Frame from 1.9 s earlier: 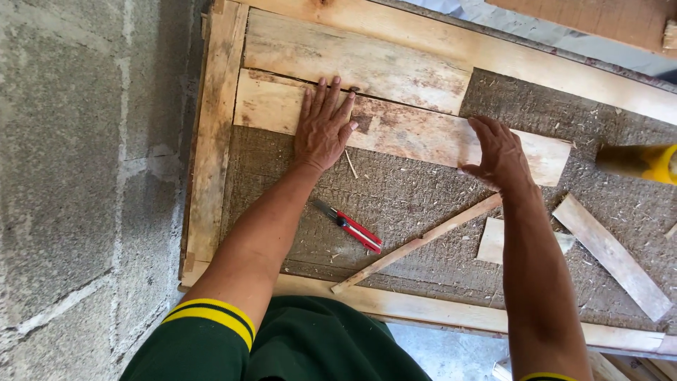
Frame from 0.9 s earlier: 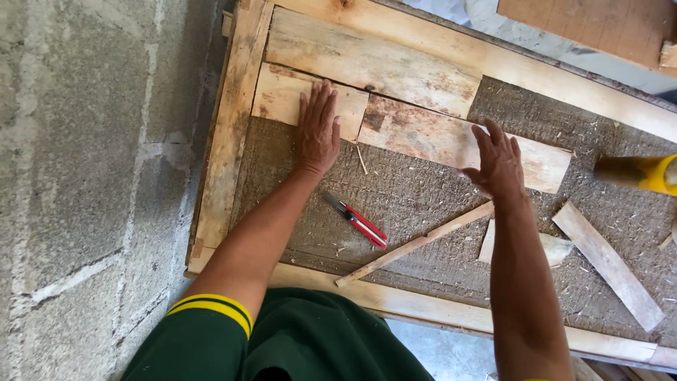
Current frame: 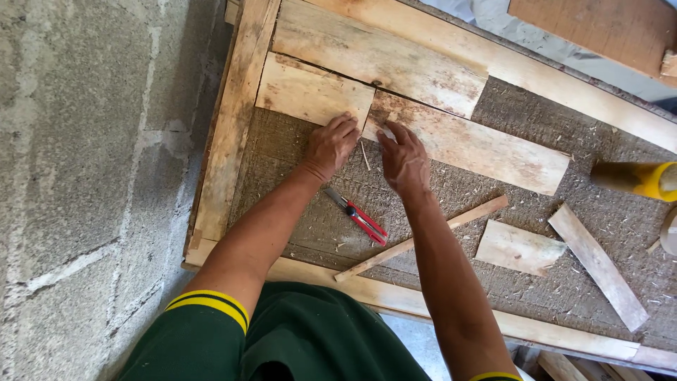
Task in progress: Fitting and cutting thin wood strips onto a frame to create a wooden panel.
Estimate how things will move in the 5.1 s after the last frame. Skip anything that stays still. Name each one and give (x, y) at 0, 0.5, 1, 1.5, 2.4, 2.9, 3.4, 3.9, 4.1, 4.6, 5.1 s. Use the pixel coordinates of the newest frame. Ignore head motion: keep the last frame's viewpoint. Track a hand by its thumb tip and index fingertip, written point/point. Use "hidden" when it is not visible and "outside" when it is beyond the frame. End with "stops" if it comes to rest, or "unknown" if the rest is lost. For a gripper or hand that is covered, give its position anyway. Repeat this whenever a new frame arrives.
left hand: (351, 137)/(356, 131) (349, 139)/(353, 129) (278, 116)/(268, 98) (274, 111)/(270, 99) (274, 108)/(270, 99) (274, 108)/(265, 97) (273, 109)/(263, 98) (275, 110)/(261, 96) (291, 119)/(278, 103) (327, 143)/(305, 113) (328, 141)/(309, 111)
right hand: (382, 149)/(377, 135) (383, 148)/(378, 132) (361, 138)/(370, 116) (357, 139)/(366, 116) (357, 141)/(366, 117) (358, 138)/(365, 116) (355, 139)/(365, 116) (389, 177)/(401, 158) (392, 216)/(402, 203) (381, 180)/(387, 164) (352, 119)/(366, 79)

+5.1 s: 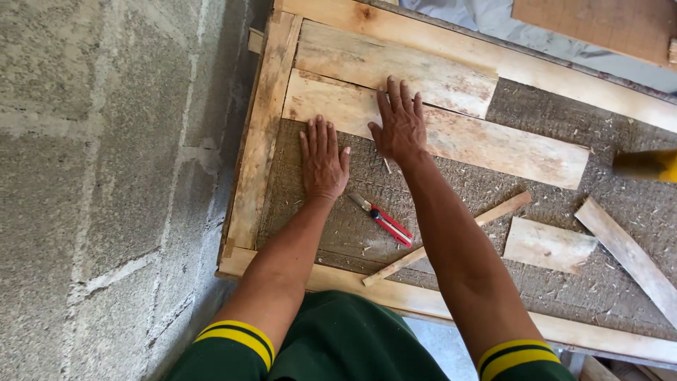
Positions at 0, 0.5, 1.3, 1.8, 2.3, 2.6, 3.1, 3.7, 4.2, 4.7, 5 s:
red utility knife: (382, 219) (382, 219) (382, 219) (382, 219) (382, 219) (372, 214) (388, 172) (372, 184) (424, 177) (493, 112) (496, 98)
left hand: (348, 146)/(328, 119) (348, 144)/(328, 119) (348, 145)/(328, 118) (352, 145)/(334, 118) (351, 143)/(332, 116) (347, 146)/(334, 119) (292, 195)/(279, 174) (272, 190)/(254, 164) (278, 106)/(269, 76) (296, 72)/(292, 44) (297, 69)/(295, 43)
right hand: (369, 124)/(381, 85) (366, 115)/(378, 80) (439, 142)/(448, 115) (477, 138)/(491, 118) (432, 162)/(441, 149) (368, 222)/(375, 206) (378, 185)/(389, 178) (369, 192)/(373, 196) (410, 177)/(416, 180) (474, 113)/(496, 105) (473, 100)/(489, 103)

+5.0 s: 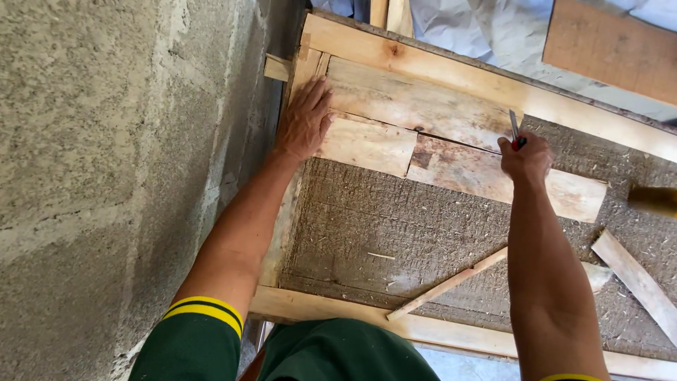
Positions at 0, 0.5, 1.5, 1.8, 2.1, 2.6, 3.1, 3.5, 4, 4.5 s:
red utility knife: (518, 139) (521, 137) (521, 138) (518, 141) (518, 142) (462, 119) (463, 120) (449, 181) (412, 203) (412, 170)
left hand: (332, 114)/(331, 88) (334, 114)/(329, 87) (330, 109)/(329, 87) (330, 111)/(327, 86) (328, 110)/(328, 86) (329, 112)/(328, 86) (328, 111)/(328, 87) (327, 111)/(326, 83) (330, 137)/(320, 111) (335, 165)/(317, 135)
right hand: (499, 142)/(514, 145) (503, 143)/(509, 148) (505, 143)/(512, 143) (502, 145)/(511, 142) (506, 148)/(513, 150) (450, 126)/(467, 104) (449, 126)/(468, 102) (439, 179)/(452, 168) (402, 205)/(420, 196) (403, 168)/(410, 159)

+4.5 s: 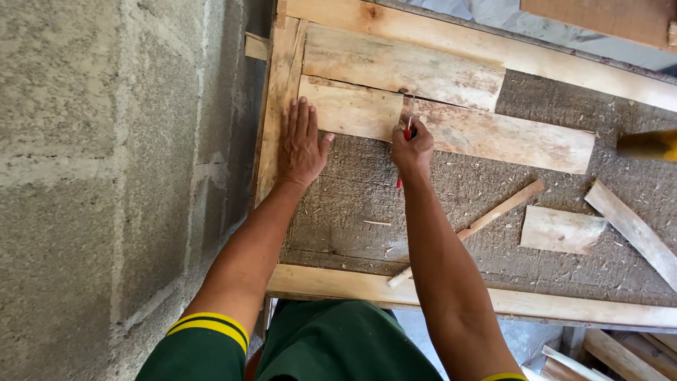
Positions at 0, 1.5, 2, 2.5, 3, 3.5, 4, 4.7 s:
red utility knife: (407, 134) (406, 133) (416, 144) (453, 172) (456, 164) (455, 162) (449, 161) (467, 284)
left hand: (330, 132)/(310, 102) (327, 132)/(310, 104) (328, 131)/(311, 104) (367, 142)/(358, 112) (395, 145)/(404, 125) (400, 149)/(405, 125) (385, 144)/(403, 124) (384, 141)/(401, 118)
right hand: (399, 130)/(405, 121) (396, 130)/(399, 124) (403, 139)/(418, 133) (446, 181)/(460, 167) (458, 174)/(460, 162) (453, 172)/(456, 160) (455, 176)/(454, 162) (457, 283)/(473, 276)

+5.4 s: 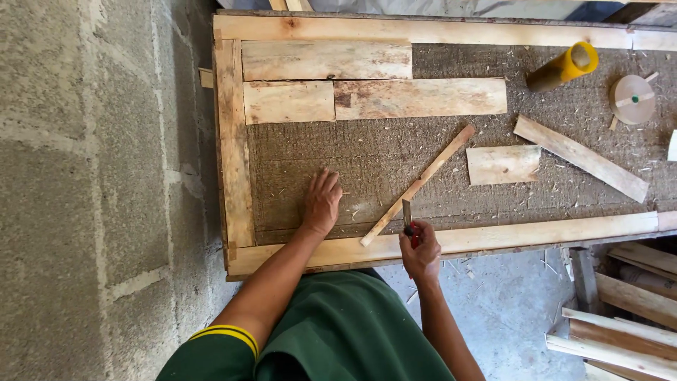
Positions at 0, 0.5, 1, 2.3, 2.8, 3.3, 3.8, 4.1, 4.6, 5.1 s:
red utility knife: (410, 232) (418, 217) (386, 125) (353, 105) (357, 104) (362, 107) (366, 111) (351, 105) stops
tiny wood sliver: (344, 194) (370, 221) hidden hidden hidden hidden hidden hidden hidden hidden
left hand: (337, 192)/(337, 188) (361, 190)/(365, 189) (319, 126)/(309, 104) stops
right hand: (402, 233)/(413, 225) (412, 221)/(421, 209) (392, 126)/(386, 121) (370, 96)/(360, 104) (378, 94)/(362, 103) (386, 100)/(369, 105) (379, 105)/(370, 108) (365, 97)/(357, 102) (371, 101)/(360, 105) (375, 96)/(363, 103)

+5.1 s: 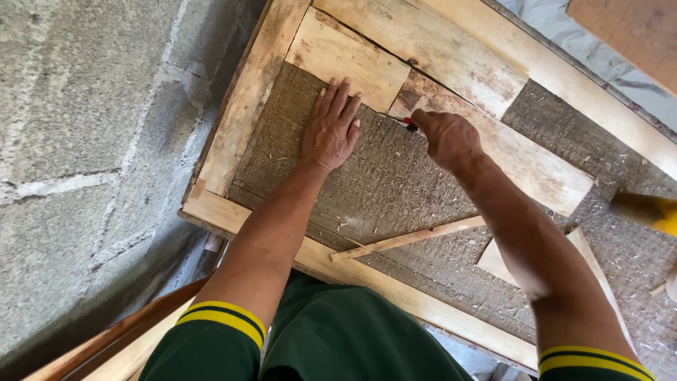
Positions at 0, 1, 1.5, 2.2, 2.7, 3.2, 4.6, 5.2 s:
red utility knife: (408, 123) (417, 133) (404, 120) (429, 184) (404, 263) (398, 294) (631, 295) (641, 271)
left hand: (357, 120)/(358, 90) (358, 121)/(358, 91) (356, 121)/(357, 90) (358, 122)/(361, 91) (370, 134)/(378, 106) (367, 167)/(371, 165) (415, 301)/(404, 297) (457, 306)/(449, 299)
right hand: (436, 129)/(417, 126) (438, 138)/(423, 137) (432, 120)/(415, 121) (431, 189)/(424, 183) (399, 268)/(402, 264) (391, 299)/(397, 295) (616, 294)/(639, 294) (627, 274)/(660, 270)

